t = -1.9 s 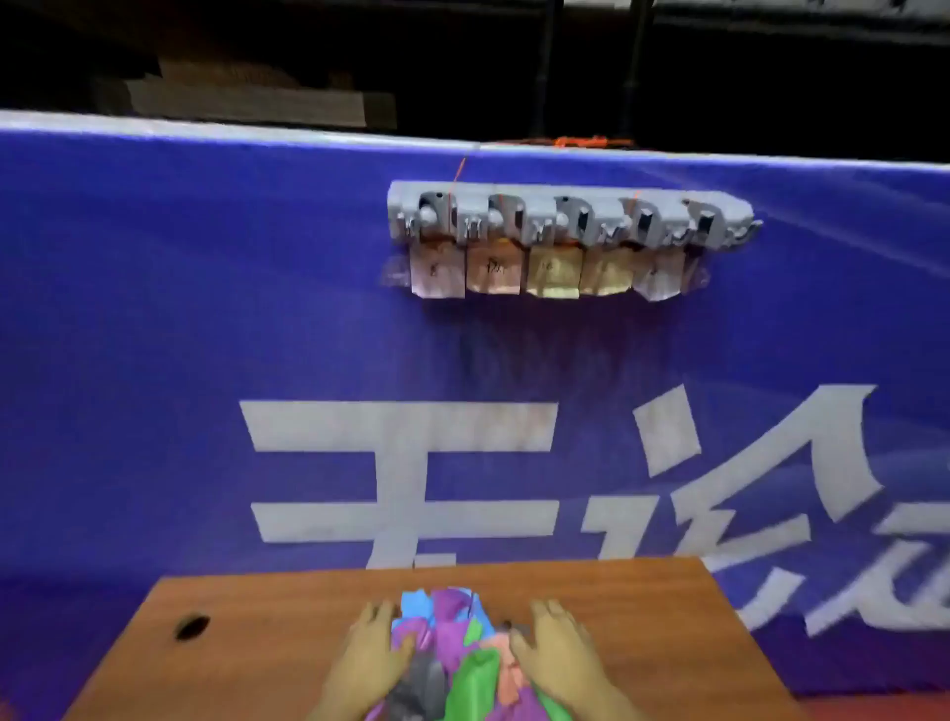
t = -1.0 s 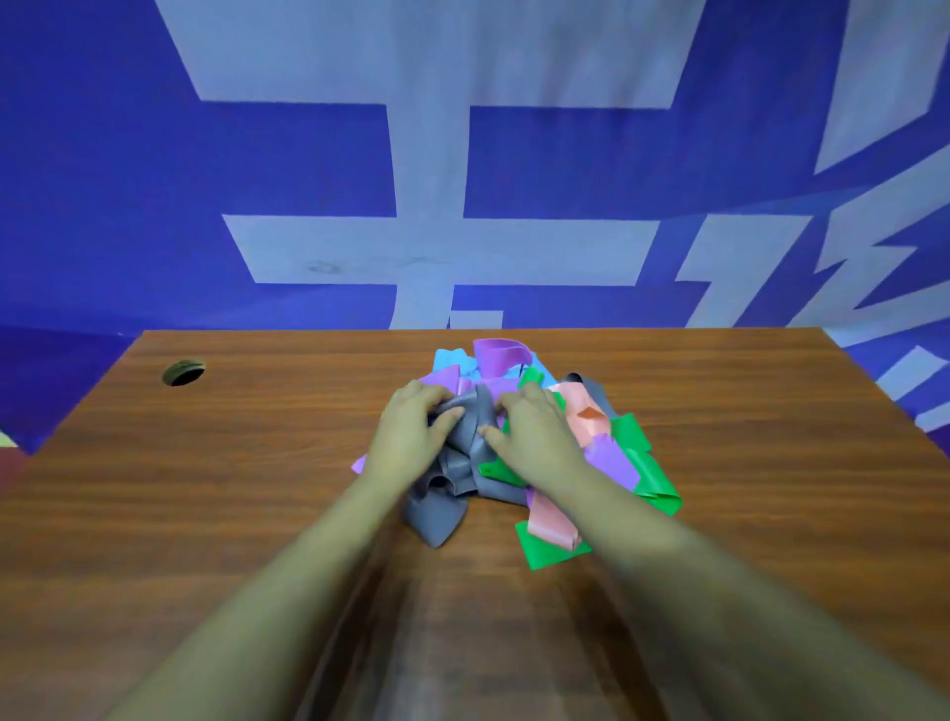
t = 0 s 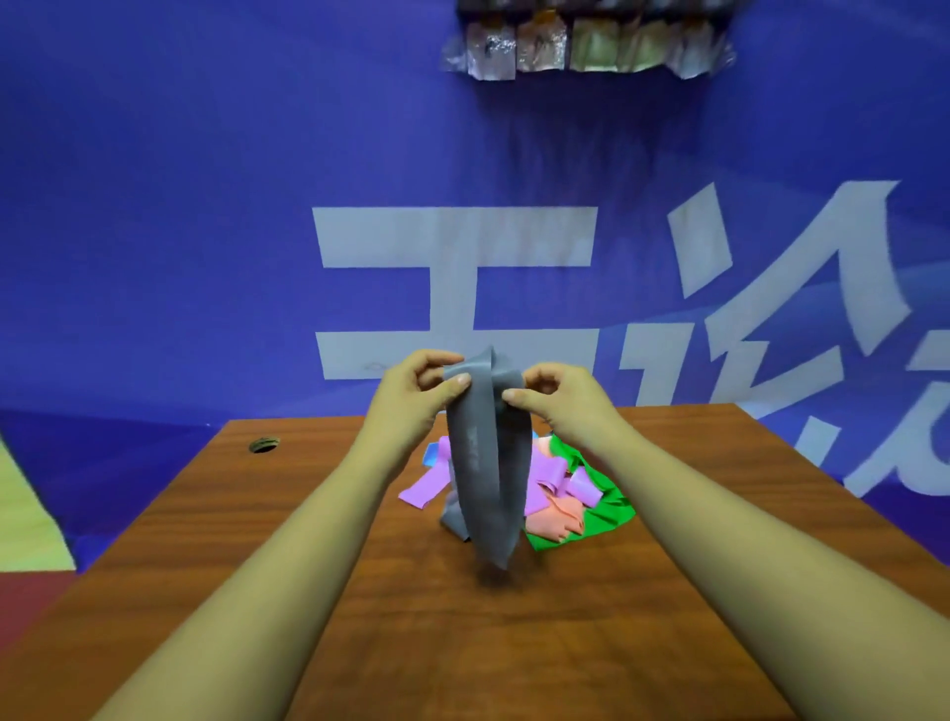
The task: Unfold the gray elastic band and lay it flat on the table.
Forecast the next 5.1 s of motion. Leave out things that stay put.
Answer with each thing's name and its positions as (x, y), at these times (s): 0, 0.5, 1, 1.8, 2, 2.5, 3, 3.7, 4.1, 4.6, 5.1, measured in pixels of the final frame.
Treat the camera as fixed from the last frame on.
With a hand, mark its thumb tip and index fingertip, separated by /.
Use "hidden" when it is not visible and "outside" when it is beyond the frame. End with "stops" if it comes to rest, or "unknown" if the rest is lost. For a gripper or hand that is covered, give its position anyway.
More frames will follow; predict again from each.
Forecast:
gray elastic band: (488, 453) (447, 517) (491, 520) (496, 510) (491, 534) (471, 585) (476, 577) stops
gray elastic band: (453, 516) (453, 516) (453, 516) (453, 516) (453, 516) (453, 516) (453, 516) (468, 466) (460, 451) (467, 498) (460, 500)
left hand: (466, 378)/(462, 362) (462, 411)/(467, 380) (481, 428)/(493, 429) (445, 592)/(442, 595) (392, 563)/(393, 567) (372, 576)/(378, 561) (420, 540)/(424, 533) (451, 465)/(455, 467) (466, 427)/(471, 415) (469, 402)/(468, 410) (468, 413)/(463, 432)
right hand: (504, 396)/(514, 398) (496, 411)/(488, 411) (497, 406)/(484, 398) (568, 393)/(567, 408) (591, 461)/(591, 472) (573, 559)/(577, 574) (516, 525)/(512, 520) (480, 473)/(481, 476) (486, 401)/(486, 410) (494, 424)/(501, 425) (472, 487)/(480, 470)

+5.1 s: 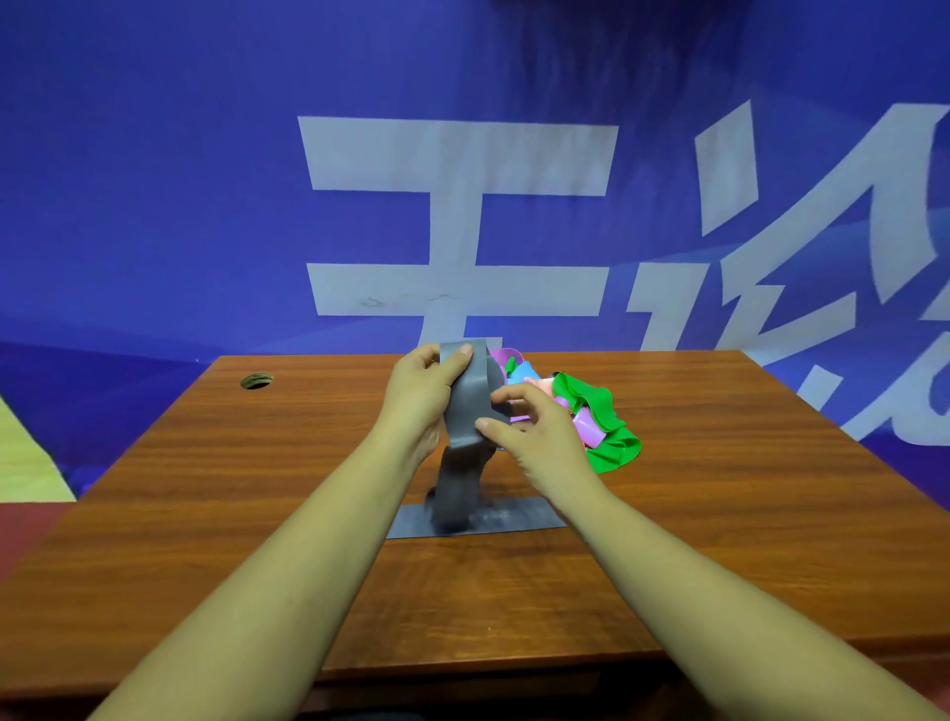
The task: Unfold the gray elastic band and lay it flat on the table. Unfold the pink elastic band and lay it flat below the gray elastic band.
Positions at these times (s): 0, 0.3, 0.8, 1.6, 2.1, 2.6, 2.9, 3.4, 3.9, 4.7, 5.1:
gray elastic band: (465, 436) (490, 444) (511, 441) (498, 459) (516, 448) (515, 482) (479, 508) (476, 523) (493, 512) stops
pink elastic band: (557, 458) (557, 458) (557, 458) (557, 458) (557, 458) (557, 458) (557, 458) (557, 458) (557, 458) (552, 396) (527, 421)
left hand: (475, 345)/(468, 366) (475, 349)/(484, 378) (495, 401)/(503, 386) (499, 388)/(482, 373) (503, 488)/(512, 462) (440, 503)/(436, 506) (385, 503)/(375, 488) (377, 513)/(374, 498) (455, 470)/(460, 470) (532, 389)/(537, 394) (535, 339)/(532, 356)
right hand: (478, 423)/(487, 405) (495, 391)/(498, 390) (521, 374)/(522, 375) (511, 357)/(511, 361) (566, 338)/(560, 343) (610, 419)/(607, 418) (587, 484)/(591, 481) (587, 503)/(583, 504) (573, 473)/(580, 461) (565, 432)/(565, 430) (543, 386)/(537, 372)

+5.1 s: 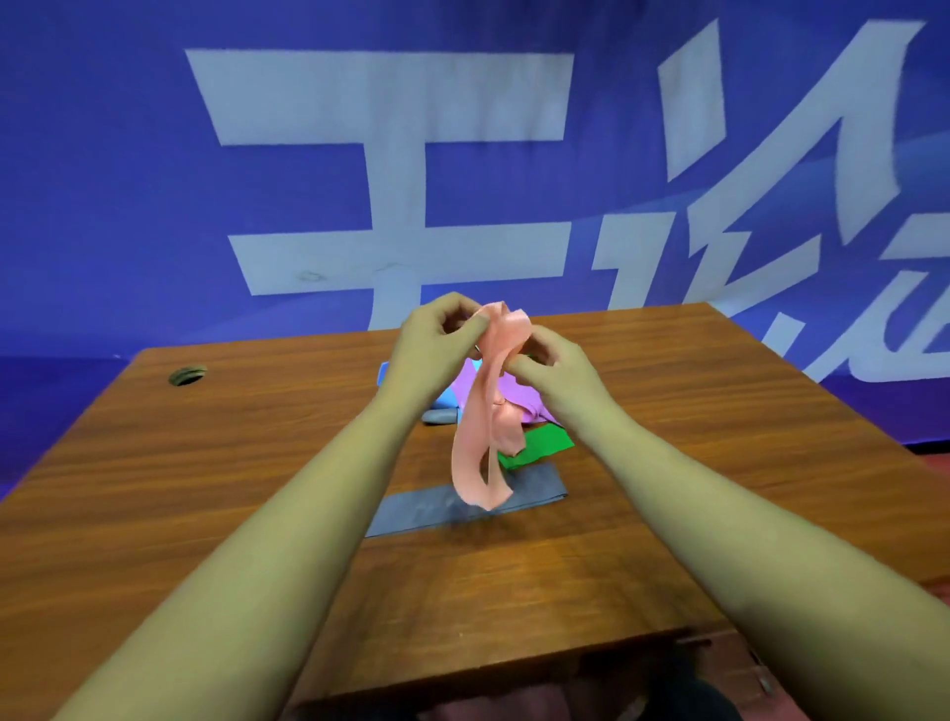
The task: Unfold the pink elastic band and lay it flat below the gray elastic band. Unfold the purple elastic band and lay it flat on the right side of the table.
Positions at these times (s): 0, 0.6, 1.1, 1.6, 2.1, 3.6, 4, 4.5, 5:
pink elastic band: (484, 409) (449, 463) (453, 454) (481, 528) (471, 483) (469, 520) (443, 591) (434, 578) (457, 557)
left hand: (491, 309)/(489, 329) (478, 370)/(491, 378) (440, 369)/(475, 391) (500, 393)/(491, 366) (465, 386)/(488, 371) (380, 565)/(385, 564) (319, 578)/(317, 557) (295, 567)/(304, 552) (408, 469)/(412, 459)
right hand: (503, 362)/(496, 347) (491, 355)/(495, 356) (497, 354)/(487, 353) (492, 360)/(461, 342) (483, 351)/(468, 331) (576, 410)/(568, 398) (572, 509)/(569, 502) (573, 522)/(563, 511) (531, 450)/(533, 433)

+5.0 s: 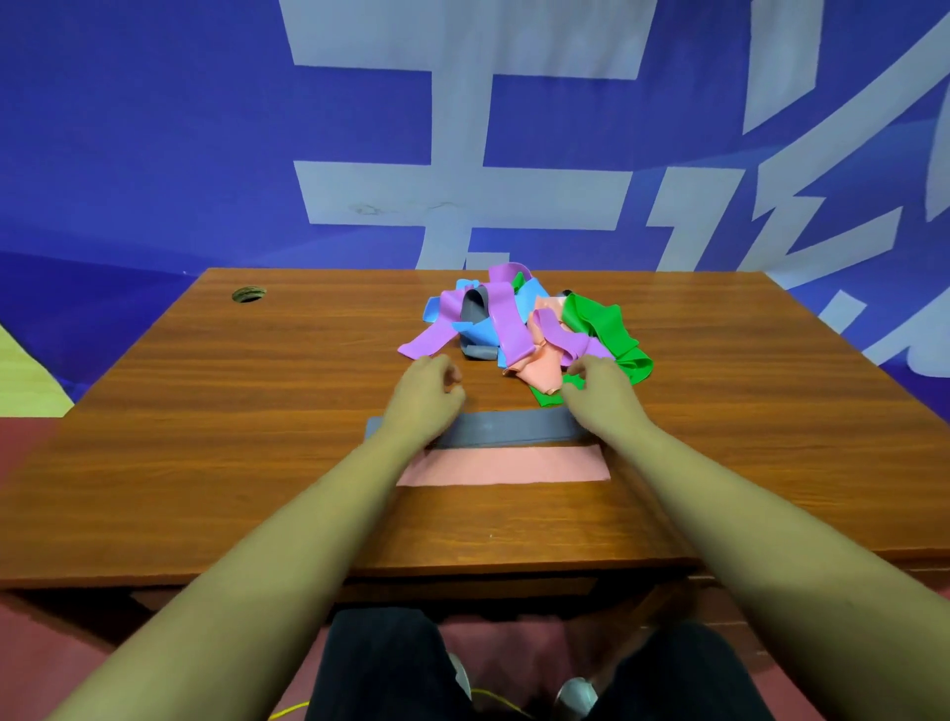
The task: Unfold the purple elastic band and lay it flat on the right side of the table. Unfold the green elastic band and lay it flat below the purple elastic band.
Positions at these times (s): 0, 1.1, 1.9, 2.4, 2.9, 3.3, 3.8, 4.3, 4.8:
purple elastic band: (509, 320) (540, 223) (604, 312) (659, 421) (740, 427) (733, 427) (706, 427) stops
green elastic band: (617, 342) (617, 342) (617, 342) (617, 342) (617, 342) (617, 342) (617, 342) (620, 350) (673, 280)
left hand: (452, 391)/(456, 383) (534, 214)/(538, 207) (570, 374)/(574, 371) (572, 426)/(568, 425) (656, 402)/(656, 393) (645, 415)/(645, 404) (618, 355)/(607, 344) (597, 315)/(598, 323) (634, 270)/(639, 271)
right hand: (569, 388)/(572, 374) (562, 196)/(555, 191) (678, 216)/(680, 222) (772, 394)/(778, 398) (856, 423)/(867, 423) (831, 426)/(840, 425) (690, 363)/(691, 357) (660, 341)/(653, 344) (709, 246)/(700, 239)

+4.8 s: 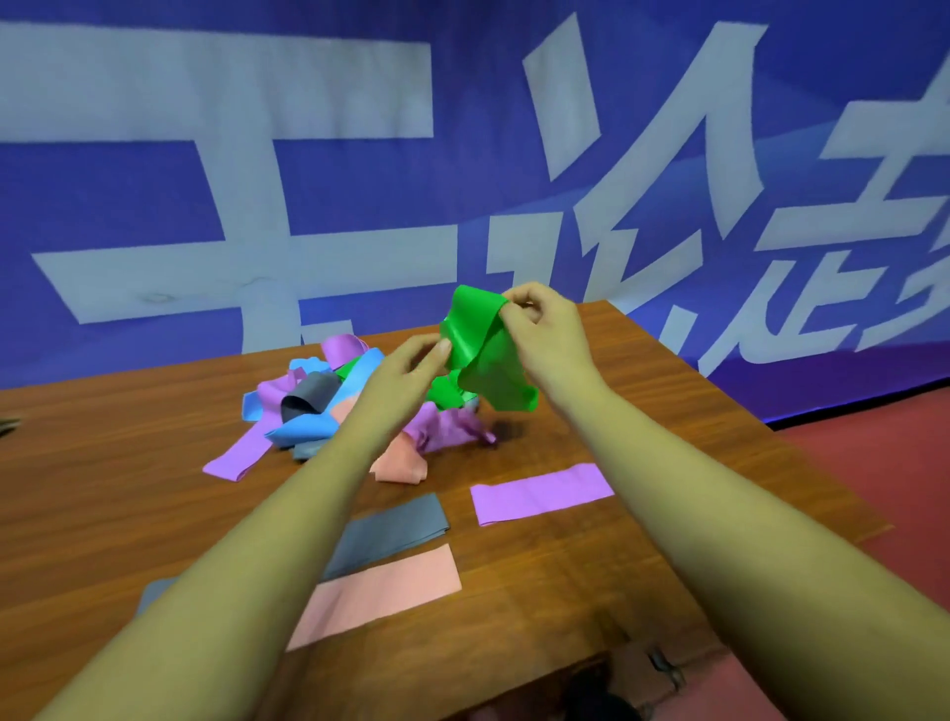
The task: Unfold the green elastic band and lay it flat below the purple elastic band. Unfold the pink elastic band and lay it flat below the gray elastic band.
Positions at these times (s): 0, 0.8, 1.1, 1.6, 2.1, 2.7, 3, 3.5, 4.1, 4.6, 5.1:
green elastic band: (484, 349) (365, 590) (299, 701) outside outside outside outside outside outside stops
pink elastic band: (399, 461) (399, 461) (399, 461) (399, 461) (399, 461) (399, 461) (399, 461) (399, 461) (399, 461) (391, 457) (385, 416)
left hand: (443, 344)/(452, 343) (383, 390)/(379, 394) (380, 406)/(383, 406) (399, 434)/(385, 385) (451, 475)/(446, 471) (484, 596)/(470, 588) (500, 570)/(495, 577) (513, 548)/(503, 549) (441, 488)/(431, 482) (370, 470)/(369, 451) (346, 419)/(349, 423)
right hand: (510, 311)/(498, 305) (490, 422)/(456, 393) (393, 421)/(390, 441) (421, 381)/(399, 392) (458, 355)/(455, 355) (650, 421)/(655, 424) (705, 464)/(712, 474) (711, 495)/(722, 503) (628, 452)/(633, 431) (417, 463)/(431, 456) (417, 405)/(410, 415)

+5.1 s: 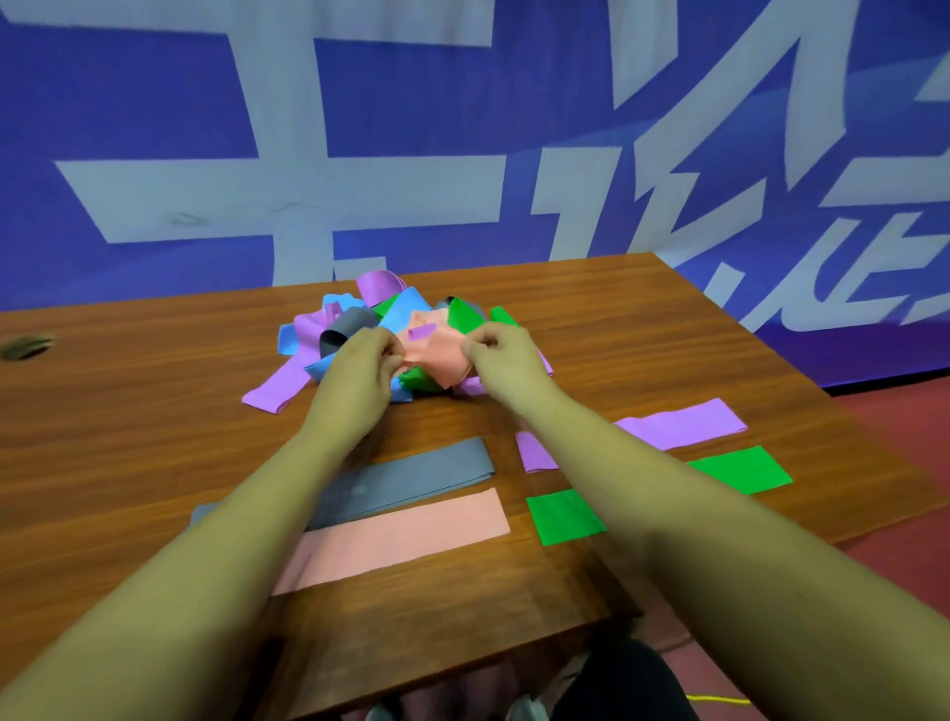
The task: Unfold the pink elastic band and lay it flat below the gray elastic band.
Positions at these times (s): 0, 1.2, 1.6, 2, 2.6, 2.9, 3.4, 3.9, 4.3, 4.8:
pink elastic band: (435, 354) (380, 476) (445, 459) (415, 430) (433, 413) (438, 443) (374, 505) (347, 546) stops
left hand: (392, 355)/(395, 360) (432, 299)/(420, 309) (372, 306)/(387, 309) (401, 312)/(412, 325) (444, 500)/(446, 474) (382, 560)/(393, 527) (231, 565)/(230, 548) (175, 587)/(165, 584) (158, 596)/(138, 577) (226, 449)/(234, 441)
right hand: (468, 345)/(461, 355) (391, 375)/(396, 366) (406, 355)/(401, 355) (413, 288)/(418, 298) (463, 245)/(466, 258) (535, 312)/(539, 321) (517, 444)/(525, 450) (478, 499)/(491, 510) (484, 495)/(490, 485) (413, 425)/(416, 405)

